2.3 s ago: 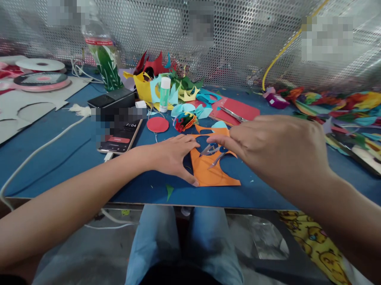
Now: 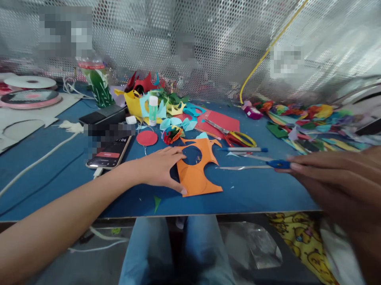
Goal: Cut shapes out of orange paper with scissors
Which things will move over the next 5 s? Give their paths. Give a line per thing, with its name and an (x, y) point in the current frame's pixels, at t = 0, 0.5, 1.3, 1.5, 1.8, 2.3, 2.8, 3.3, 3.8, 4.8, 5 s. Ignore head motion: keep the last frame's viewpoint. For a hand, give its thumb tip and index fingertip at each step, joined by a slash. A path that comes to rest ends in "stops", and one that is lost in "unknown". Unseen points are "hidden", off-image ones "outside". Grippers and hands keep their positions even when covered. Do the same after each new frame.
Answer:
orange paper sheet with cut-outs: (195, 170) (195, 170) (196, 175) (202, 167) (190, 155) (199, 215) (194, 207) (200, 214) (201, 192) (236, 201) (234, 199)
left hand: (188, 192)/(185, 157) (197, 184)/(185, 160) (210, 192)/(195, 171) (216, 183)/(198, 170) (212, 177)/(202, 171) (205, 173)/(210, 158) (215, 179)/(206, 185) (229, 187)/(215, 182) (179, 186)/(183, 165) (219, 169)/(219, 167) (215, 171)/(216, 167)

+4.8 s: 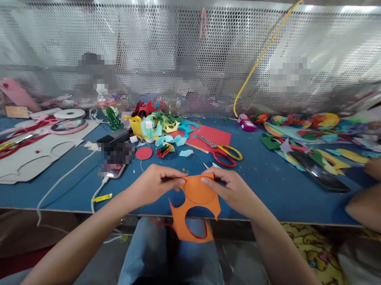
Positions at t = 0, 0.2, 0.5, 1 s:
left hand: (184, 181)/(189, 179) (181, 182)/(187, 179) (179, 183)/(185, 180) (178, 178)/(177, 186)
right hand: (202, 176)/(201, 184) (203, 174)/(200, 179) (201, 175)/(198, 179) (203, 153)/(203, 155)

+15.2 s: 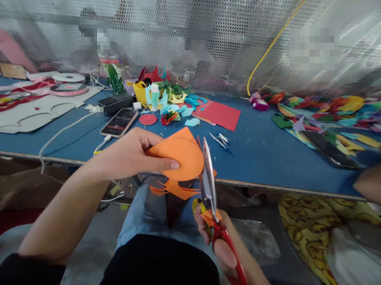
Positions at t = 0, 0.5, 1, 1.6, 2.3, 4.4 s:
orange paper sheet with cut-outs: (181, 171) (190, 141) stops
red and yellow handled scissors: (208, 174) (212, 132) (240, 157) (240, 168) (242, 163) hidden
round orange paper piece: hidden (178, 59) (183, 135) (189, 182) (194, 176) (181, 174)

